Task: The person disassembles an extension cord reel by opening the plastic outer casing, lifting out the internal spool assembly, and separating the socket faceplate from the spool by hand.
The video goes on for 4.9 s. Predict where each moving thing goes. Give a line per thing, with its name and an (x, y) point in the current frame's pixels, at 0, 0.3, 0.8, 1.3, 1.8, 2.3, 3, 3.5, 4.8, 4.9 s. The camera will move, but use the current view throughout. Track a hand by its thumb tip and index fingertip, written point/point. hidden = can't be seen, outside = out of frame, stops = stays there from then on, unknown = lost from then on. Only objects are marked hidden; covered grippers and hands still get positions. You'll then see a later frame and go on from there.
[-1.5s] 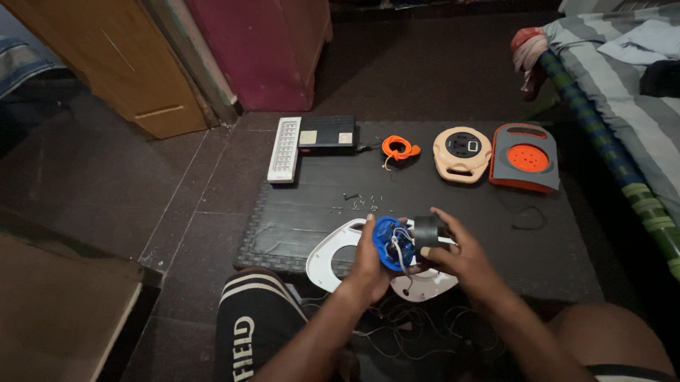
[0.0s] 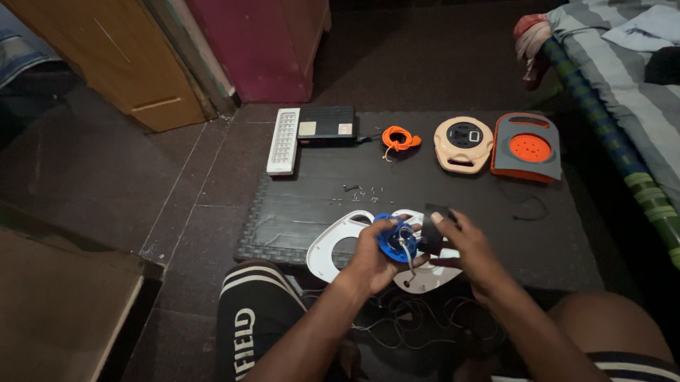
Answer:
blue socket faceplate: (396, 238) (393, 237) (395, 236) (398, 234) (408, 236) (393, 227) (402, 230) (411, 239) (388, 226) (387, 228)
black round spool: (433, 230) (453, 234) (444, 243) (451, 232) (452, 236) (448, 239) (447, 236) (450, 224) hidden hidden
left hand: (389, 217)/(405, 218) (392, 227)/(409, 219) (395, 219)/(413, 220) (394, 212)/(416, 214) (423, 243)/(425, 216) (406, 226)/(406, 203) (416, 234)/(408, 206) (418, 243)/(424, 241) (389, 229)/(392, 233) (390, 231)/(392, 236)
right hand: (439, 221)/(438, 216) (469, 221)/(450, 203) (421, 249)/(422, 238) (427, 240)/(431, 232) (438, 248)/(437, 235) (425, 250)/(428, 237) (432, 250)/(433, 238) (427, 243)/(430, 235) (471, 238)/(488, 213) (467, 240)/(485, 204)

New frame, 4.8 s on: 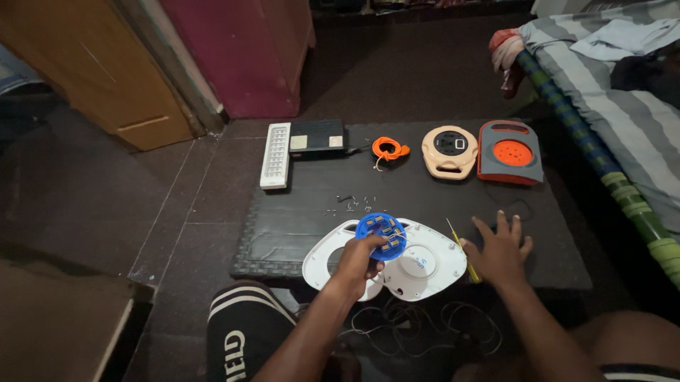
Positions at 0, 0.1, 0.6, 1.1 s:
blue socket faceplate: (380, 236) (380, 238) (367, 249) (354, 253)
white casing back half: (422, 261) (422, 261) (379, 252) (375, 243)
left hand: (382, 238)/(385, 243) (383, 240)/(385, 245) (369, 252)/(375, 257) (356, 255)/(356, 255)
right hand: (462, 244)/(476, 218) (458, 245)/(472, 210) (422, 281)/(410, 241) (435, 258)/(428, 238)

